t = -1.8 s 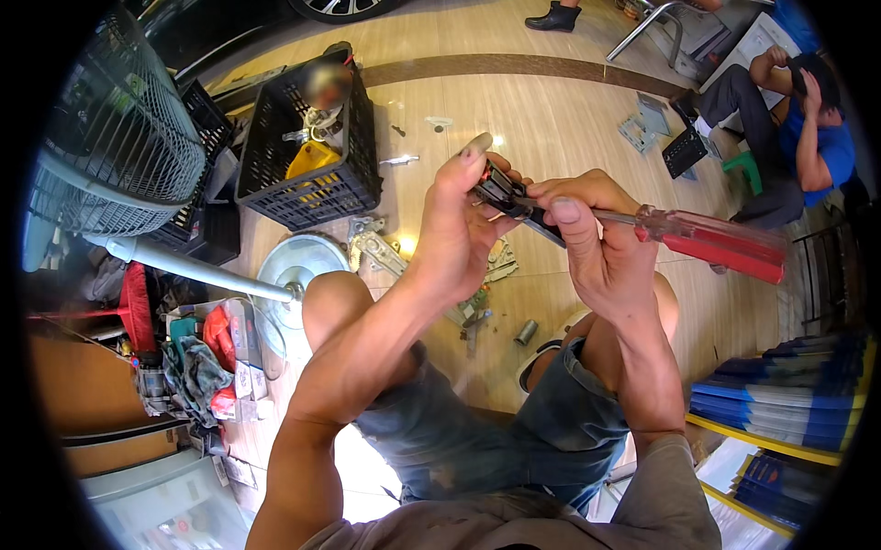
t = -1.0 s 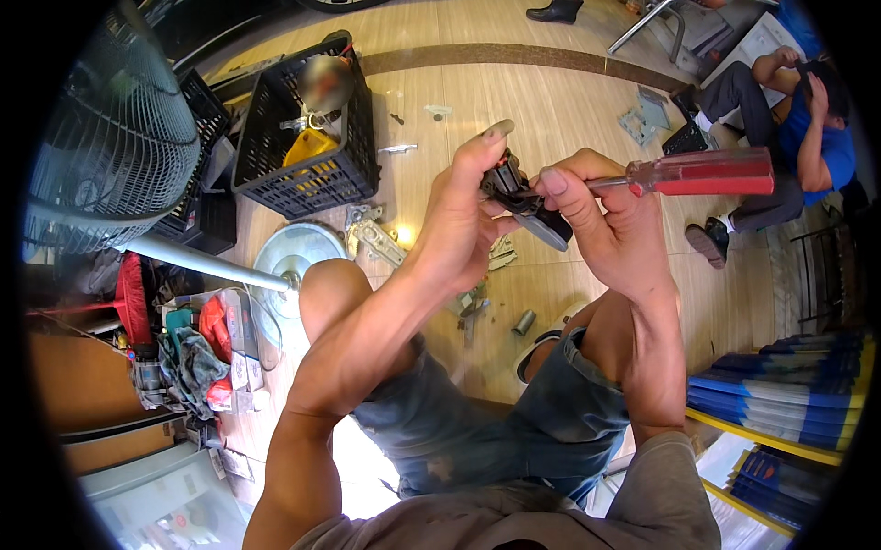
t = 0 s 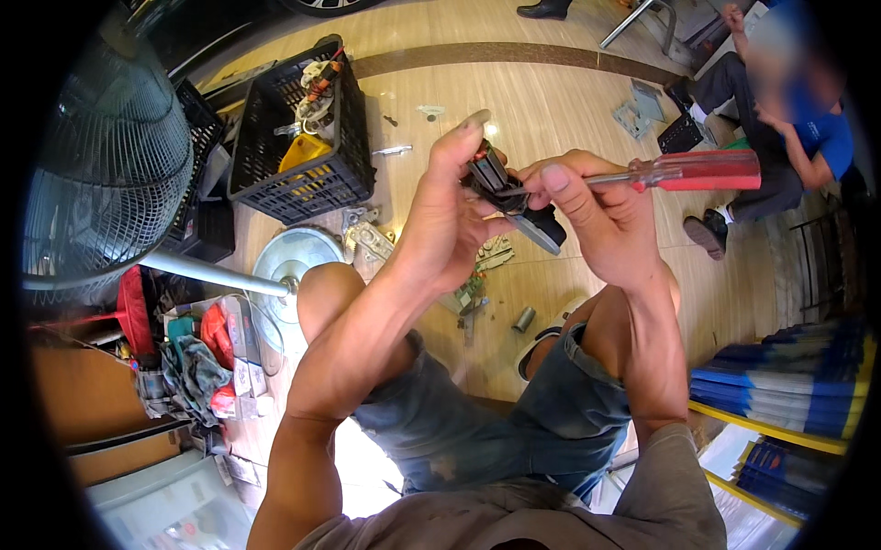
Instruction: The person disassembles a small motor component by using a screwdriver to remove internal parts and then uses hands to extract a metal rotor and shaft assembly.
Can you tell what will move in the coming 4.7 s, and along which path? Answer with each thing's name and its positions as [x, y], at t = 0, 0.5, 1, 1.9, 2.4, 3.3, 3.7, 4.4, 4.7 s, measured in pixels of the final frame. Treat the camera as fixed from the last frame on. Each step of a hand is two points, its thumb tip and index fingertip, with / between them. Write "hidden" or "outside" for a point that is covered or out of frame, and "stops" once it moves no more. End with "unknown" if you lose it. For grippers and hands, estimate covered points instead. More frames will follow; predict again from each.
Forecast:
red-handled screwdriver: [644, 175] [582, 252] [562, 263] [525, 215] [572, 183] [643, 239] [655, 260] [596, 287] [596, 285]
black motor housing with rotor: [513, 199] [485, 186] [485, 183] [466, 179] [482, 187] [493, 187] [480, 171] [480, 176] [486, 182]
left hand: [452, 114]/[505, 155] [450, 117]/[473, 148] [464, 125]/[489, 137] [452, 131]/[471, 154] [467, 128]/[509, 159] [440, 115]/[482, 145] [404, 109]/[460, 132] [411, 115]/[470, 133] [438, 127]/[481, 138]
right hand: [547, 174]/[532, 182] [498, 216]/[499, 201] [490, 218]/[496, 202] [482, 192]/[492, 201] [501, 177]/[500, 181] [542, 184]/[526, 179] [548, 193]/[537, 185] [498, 213]/[505, 205] [499, 211]/[506, 203]

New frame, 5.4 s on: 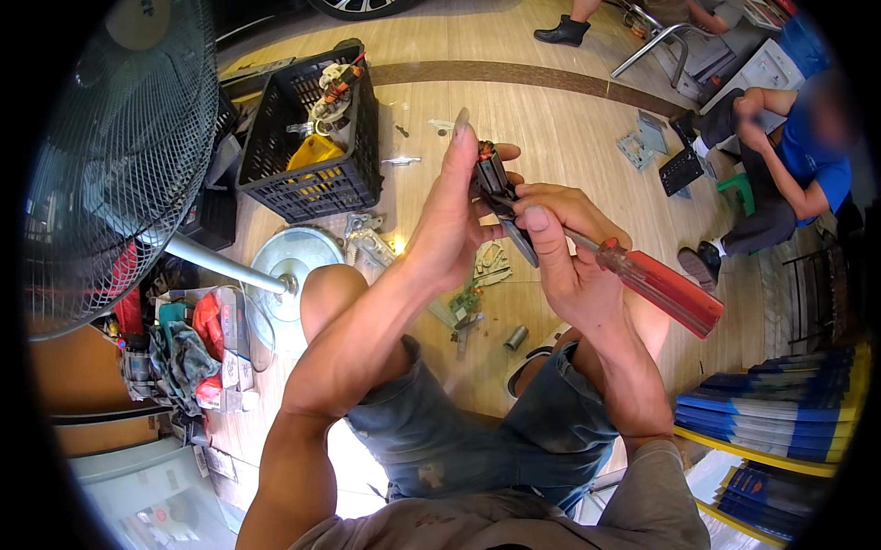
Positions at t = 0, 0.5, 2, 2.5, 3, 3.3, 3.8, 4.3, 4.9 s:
red-handled screwdriver: [614, 257] [628, 240] [618, 225] [619, 274] [554, 269] [577, 228] [619, 224] [597, 259] [570, 258]
black motor housing with rotor: [505, 208] [493, 199] [515, 207] [514, 225] [515, 228] [521, 219] [524, 209] [517, 214] [498, 206]
left hand: [453, 126]/[515, 158] [422, 115]/[482, 128] [495, 148]/[535, 198] [484, 151]/[534, 199] [523, 166]/[543, 213] [527, 166]/[531, 216] [521, 146]/[527, 193] [515, 154]/[503, 214] [493, 141]/[495, 195]
right hand: [532, 211]/[525, 207] [594, 176]/[557, 216] [568, 203]/[540, 168] [559, 242]/[537, 199] [539, 202]/[548, 199] [551, 190]/[557, 190] [553, 179]/[567, 189] [558, 187]/[565, 218] [521, 197]/[533, 201]

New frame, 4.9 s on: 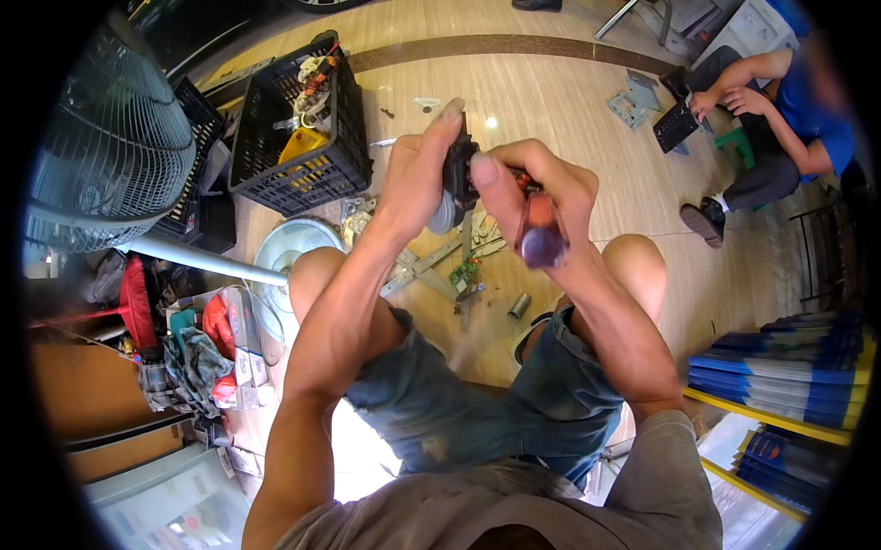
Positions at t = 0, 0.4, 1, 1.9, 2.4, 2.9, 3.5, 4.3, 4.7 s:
red-handled screwdriver: [538, 214] [619, 207] [675, 211] [643, 261] [625, 230] [626, 169] [648, 193] [650, 213] [609, 193]
black motor housing with rotor: [463, 170] [453, 193] [459, 206] [477, 213] [490, 214] [486, 224] [496, 236] [484, 236] [448, 224]
left hand: [453, 108]/[464, 161] [403, 110]/[463, 188] [432, 118]/[473, 184] [472, 132]/[489, 198] [494, 136]/[478, 208] [489, 140]/[514, 208] [506, 156]/[519, 227] [494, 155]/[498, 229] [463, 156]/[459, 200]
right hand: [478, 157]/[494, 160] [561, 145]/[523, 165] [762, 215]/[597, 171] [635, 245]/[556, 220] [571, 176]/[551, 209] [537, 125]/[525, 199] [560, 148]/[533, 215] [552, 177]/[522, 230] [519, 162]/[488, 200]

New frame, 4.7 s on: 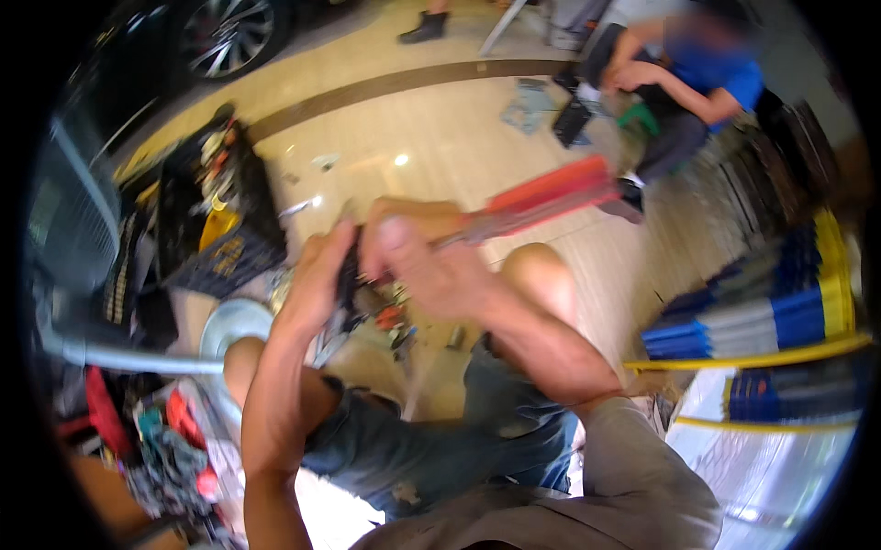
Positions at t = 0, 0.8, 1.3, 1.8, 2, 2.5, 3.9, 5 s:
red-handled screwdriver: [485, 225] [451, 200] [423, 204] [431, 203] [437, 217] [474, 246] [519, 178] [508, 176]
black motor housing with rotor: [352, 286] [328, 240] [371, 238] [365, 238] [357, 241] [355, 242] [371, 247] [390, 263]
left hand: [351, 219]/[358, 261] [307, 193]/[341, 235] [354, 189]/[377, 229] [357, 187]/[381, 231] [344, 190]/[374, 231] [334, 192]/[367, 205] [354, 187]/[390, 224] [384, 203]/[413, 236]
right hand: [382, 225]/[375, 260] [409, 165]/[386, 194] [371, 231]/[379, 203] [378, 207]/[390, 205] [376, 229]/[382, 217] [379, 250]/[374, 208] [519, 124]/[446, 201] [485, 136]/[438, 210]

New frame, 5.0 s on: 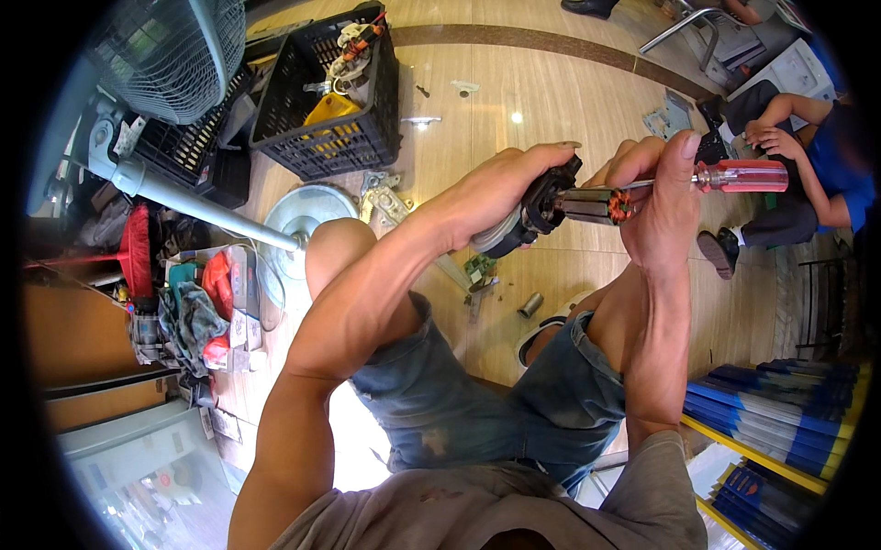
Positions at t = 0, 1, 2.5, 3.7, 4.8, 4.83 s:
red-handled screwdriver: [697, 177] [695, 221] [617, 134] [577, 192] [563, 275] [578, 280]
black motor housing with rotor: [542, 205] [530, 205] [520, 196] [518, 223] [516, 250] [521, 253]
left hand: [565, 144]/[570, 189] [555, 132]/[561, 187] [519, 146]/[550, 191] [504, 161]/[544, 195] [513, 222]/[534, 252] [517, 223]/[540, 251]
right hand: [692, 132]/[618, 176] [687, 190]/[590, 204] [565, 131]/[555, 157] [541, 171]/[549, 185] [524, 243]/[544, 229] [526, 240]/[547, 229]

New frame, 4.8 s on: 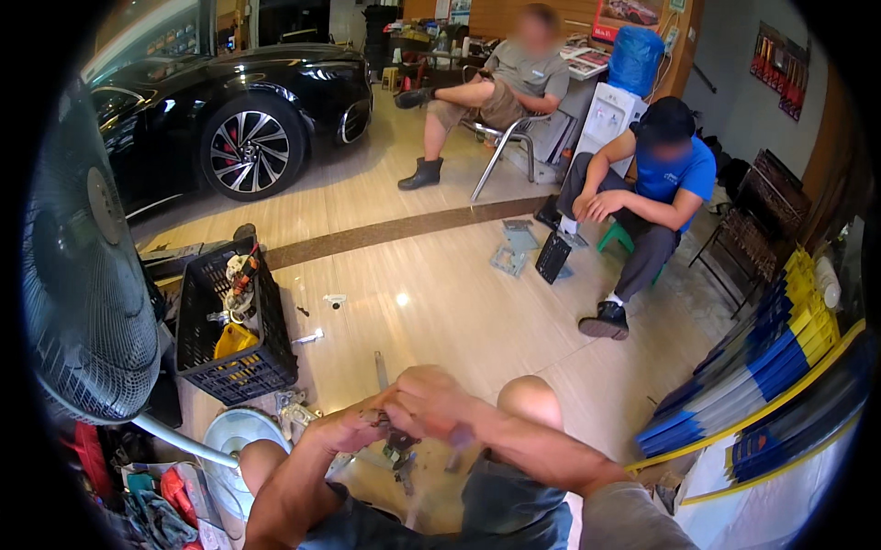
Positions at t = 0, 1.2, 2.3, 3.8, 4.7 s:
red-handled screwdriver: [443, 430] [438, 383] [427, 372] [418, 333] [439, 327]
black motor housing with rotor: [390, 429] [399, 404] [399, 405] [395, 402] [395, 398]
left hand: [370, 412]/[405, 423] [372, 361]/[421, 376] [362, 362]/[420, 380] [359, 351]/[421, 378] [355, 348]/[418, 382]
right hand: [392, 419]/[404, 406] [398, 371]/[417, 381] [389, 369]/[410, 381] [387, 351]/[398, 363] [395, 355]/[403, 359]

